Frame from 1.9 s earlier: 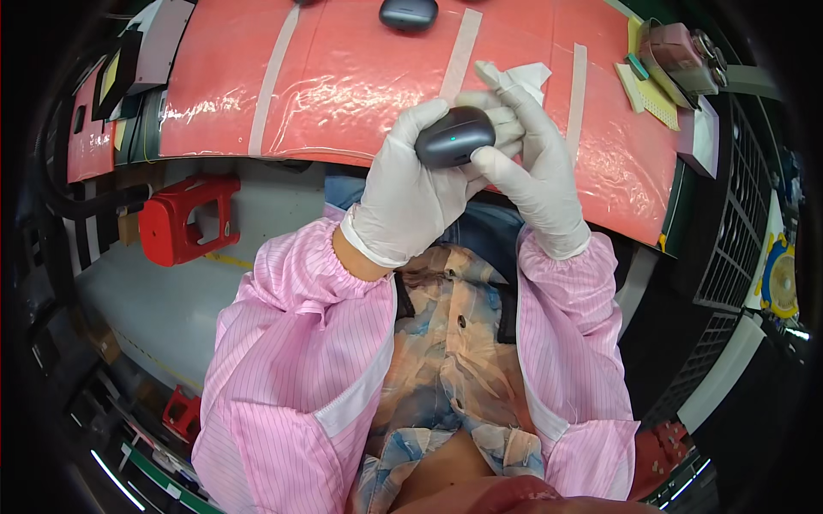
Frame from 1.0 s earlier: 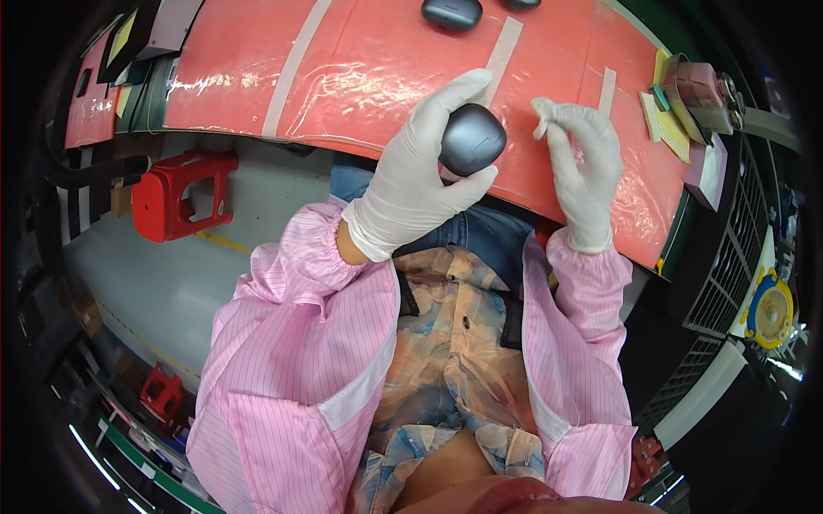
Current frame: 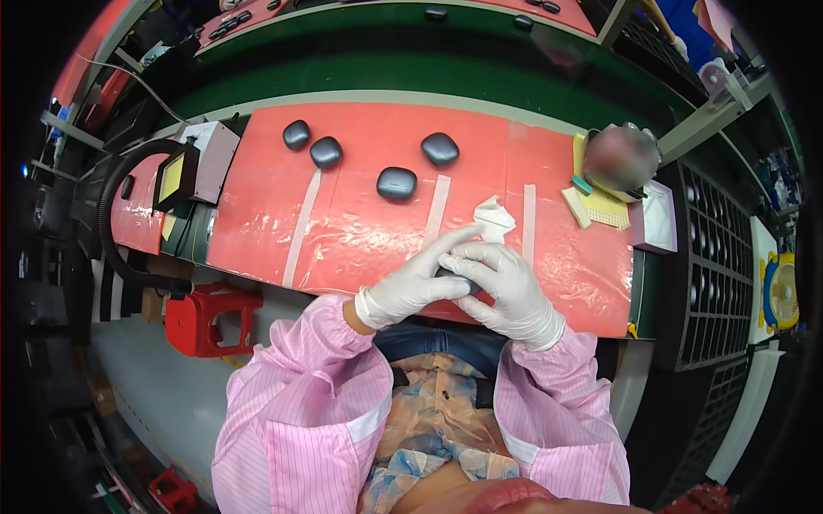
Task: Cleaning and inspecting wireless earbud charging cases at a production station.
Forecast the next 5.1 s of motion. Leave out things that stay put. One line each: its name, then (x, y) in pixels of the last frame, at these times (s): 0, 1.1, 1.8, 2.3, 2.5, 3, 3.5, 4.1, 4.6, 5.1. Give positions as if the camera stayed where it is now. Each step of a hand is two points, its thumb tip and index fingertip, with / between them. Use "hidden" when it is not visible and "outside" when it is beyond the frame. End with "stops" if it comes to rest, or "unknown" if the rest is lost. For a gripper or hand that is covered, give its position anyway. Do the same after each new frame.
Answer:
dark gray earbud charging case: (457, 276) (619, 264) stops
dark gray earbud charging case: (440, 149) (485, 265) (479, 284) (461, 305) (384, 322) (218, 282) (305, 277) (376, 281) (390, 292) (390, 288)
white cleaning cloth: (494, 218) (494, 218) (494, 218) (494, 218) (485, 212) (481, 232) (366, 267) (389, 295) (412, 293) (405, 295)
left hand: (468, 287)/(476, 228) (491, 292)/(484, 242) (481, 312)/(468, 282) (437, 283)/(462, 270) (363, 319)/(416, 314) (195, 282)/(206, 275) (245, 262)/(306, 248) (338, 247)/(393, 251) (354, 257)/(397, 270) (374, 277)/(402, 261)
right hand: (467, 294)/(454, 252) (492, 282)/(503, 244) (526, 276)/(511, 237) (483, 272)/(465, 253) (480, 232)/(481, 210) (488, 241)/(474, 225) (375, 282)/(360, 265) (404, 301)/(393, 297) (428, 293)/(414, 291) (418, 303)/(402, 291)

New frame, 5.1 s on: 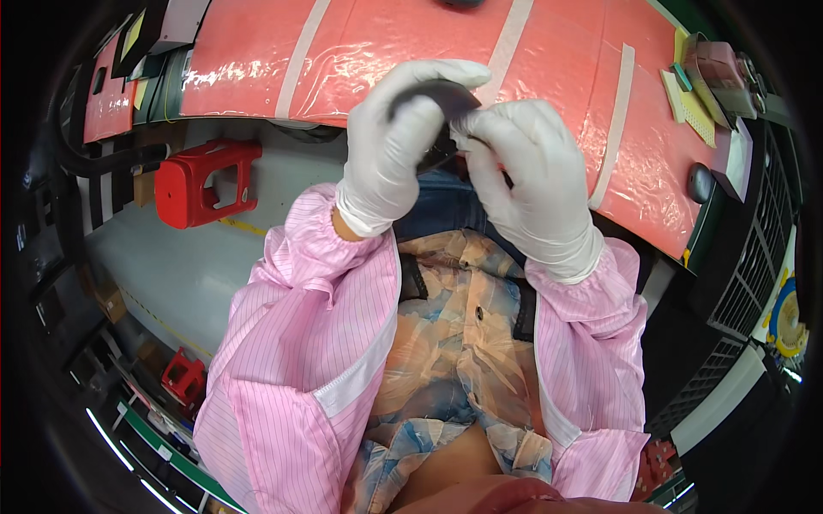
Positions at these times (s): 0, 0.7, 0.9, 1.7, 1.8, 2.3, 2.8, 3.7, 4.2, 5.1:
dark gray earbud charging case: (437, 118) (427, 124) (438, 116) (421, 97) (404, 103) (414, 86) (423, 99) (427, 79) (445, 95) (433, 100)
white cleaning cloth: (464, 128) (523, 110) (476, 124) (462, 96) (471, 103) (427, 107) (562, 110) (747, 74) (480, 83) (485, 92)
left hand: (432, 88)/(468, 78) (362, 105)/(464, 71) (434, 105)/(469, 78) (380, 84)/(442, 42) (337, 84)/(443, 43) (373, 75)/(441, 37) (335, 59)/(464, 40) (361, 45)/(453, 27) (369, 59)/(464, 34) (335, 58)/(471, 37)
right hand: (481, 143)/(464, 121) (534, 127)/(520, 104) (511, 132)/(483, 116) (488, 114)/(462, 91) (516, 116)/(491, 96) (439, 123)/(426, 101) (588, 128)/(594, 100) (749, 78)/(747, 69) (523, 113)/(492, 82) (499, 115)/(497, 89)

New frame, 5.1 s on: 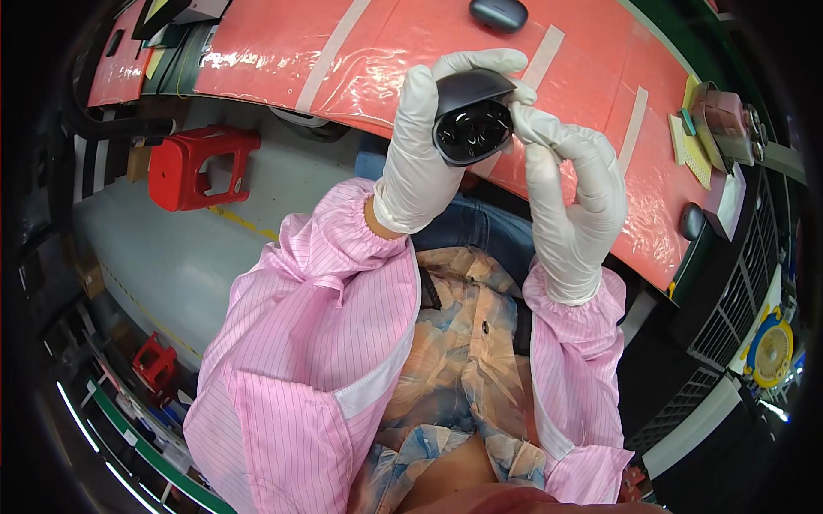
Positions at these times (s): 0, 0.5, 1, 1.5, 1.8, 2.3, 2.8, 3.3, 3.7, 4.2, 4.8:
dark gray earbud charging case: (472, 118) (481, 123) (507, 133) (512, 116) (538, 71) hidden hidden hidden hidden hidden hidden
dark gray earbud charging case: (498, 13) (498, 13) (498, 13) (498, 13) (498, 13) (498, 13) (498, 13) (498, 13) (498, 13) (498, 13) (592, 80)
white cleaning cloth: (521, 118) (550, 162) (566, 130) (575, 113) (593, 116) stops
left hand: (391, 59)/(512, 63) (411, 43)/(532, 85) (452, 45)/(559, 106) (469, 37)/(566, 88) (542, 44)/(585, 67) unknown
right hand: (530, 142)/(533, 118) (573, 176)/(552, 156) (573, 141)/(568, 129) (575, 136)/(580, 114) (632, 98)/(642, 67) (590, 58)/(588, 44) (591, 59)/(586, 45) (587, 64)/(583, 53) (592, 62)/(587, 51) (614, 65)/(607, 50) (632, 85)/(601, 62)

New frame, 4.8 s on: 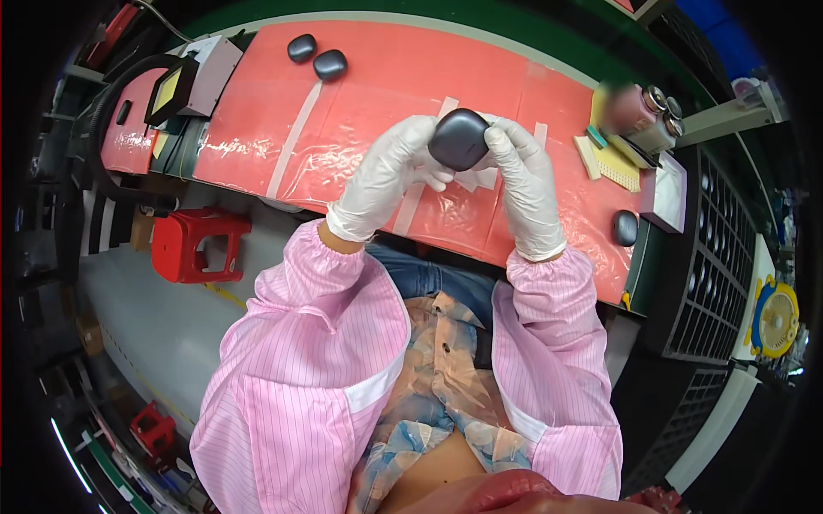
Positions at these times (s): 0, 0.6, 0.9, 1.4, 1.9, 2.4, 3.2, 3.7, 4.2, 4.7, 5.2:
dark gray earbud charging case: (459, 139) (454, 190) (448, 196) (452, 208) (448, 204) (443, 207) (197, 205) (270, 195) (344, 190) (350, 195) (358, 196)
white cleaning cloth: (477, 179) (477, 179) (477, 179) (477, 179) (477, 179) (477, 179) (481, 174) (346, 175) (381, 182) (383, 198) (411, 179)
left hand: (440, 140)/(448, 125) (452, 222)/(446, 181) (443, 215)/(440, 191) (450, 244)/(443, 208) (441, 235)/(436, 210) (428, 232)/(441, 200) (180, 206)/(185, 204) (219, 179)/(274, 164) (305, 144)/(373, 157) (312, 151)/(369, 165) (321, 176)/(380, 160)
right hand: (492, 130)/(471, 120) (473, 178)/(455, 162) (506, 179)/(486, 144) (497, 160)/(458, 175) (494, 161)/(464, 170) (477, 168)/(459, 175) (483, 182)/(474, 164) (353, 192)/(337, 177) (397, 191)/(375, 178) (405, 200)/(387, 193) (403, 197)/(391, 188)

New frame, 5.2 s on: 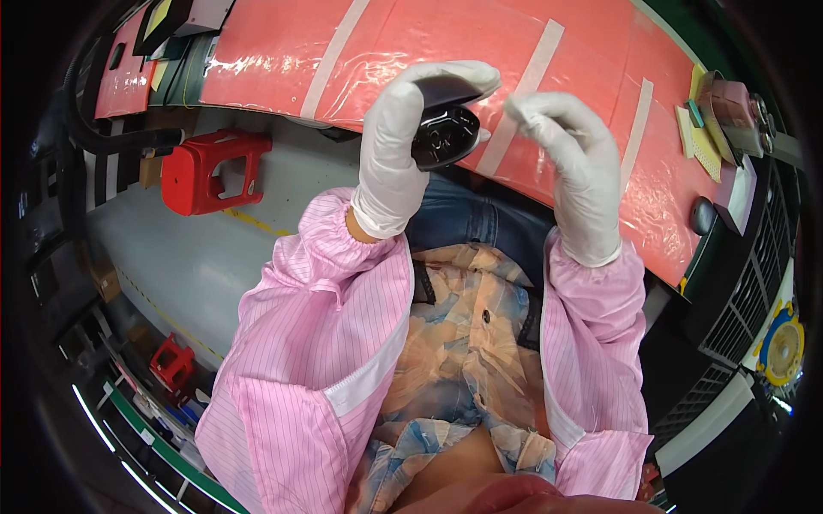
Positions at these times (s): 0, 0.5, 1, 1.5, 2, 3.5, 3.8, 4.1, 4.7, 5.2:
dark gray earbud charging case: (444, 122) (451, 114) (444, 120) (447, 117) (443, 108) (447, 111) (464, 118) (461, 126) (442, 111) (409, 102)
white cleaning cloth: (522, 112) (463, 129) (512, 128) (505, 128) (460, 141) (516, 135) (562, 111) (534, 120) (551, 139) (512, 170)
left hand: (406, 91)/(477, 77) (412, 80)/(484, 81) (369, 74)/(486, 77) (377, 86)/(477, 63) (394, 109)/(462, 53) (386, 67)/(474, 72) (414, 56)/(502, 89) (416, 65)/(494, 100) (360, 59)/(488, 64) (333, 52)/(469, 55)
right hand: (514, 135)/(499, 121) (482, 145)/(462, 122) (520, 141)/(515, 112) (501, 150)/(494, 130) (470, 158)/(463, 137) (522, 151)/(517, 133) (560, 127)/(563, 112) (543, 129)/(528, 114) (548, 161)/(534, 145) (531, 181)/(517, 176)

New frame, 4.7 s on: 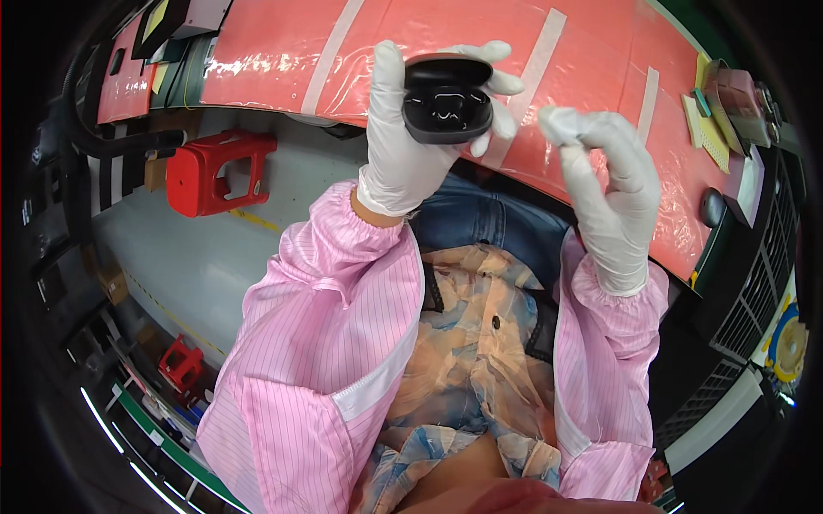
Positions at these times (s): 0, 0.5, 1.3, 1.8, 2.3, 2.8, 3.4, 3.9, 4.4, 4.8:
dark gray earbud charging case: (446, 100) (412, 91) (454, 100) (486, 104) (490, 105) (501, 108) (526, 122) (525, 119) (517, 102) (594, 55)
white cleaning cloth: (559, 126) (520, 159) (558, 106) (538, 107) (545, 95) (614, 83) (619, 74) (597, 70) (568, 59) (565, 67)
left hand: (360, 48)/(493, 52) (333, 42)/(472, 43) (403, 49)/(499, 82) (463, 61)/(521, 80) (470, 72)/(529, 77) (483, 73)/(547, 87) (503, 75)/(565, 97) (535, 153)/(530, 40) (527, 136)/(508, 14) outside
right hand: (557, 150)/(542, 132) (539, 170)/(525, 165) (579, 127)/(567, 101) (559, 123)/(557, 99) (545, 124)/(535, 91) (601, 117)/(607, 73) (550, 150)/(564, 66) (606, 94)/(597, 66) (573, 101)/(565, 58) (592, 68)/(598, 39)

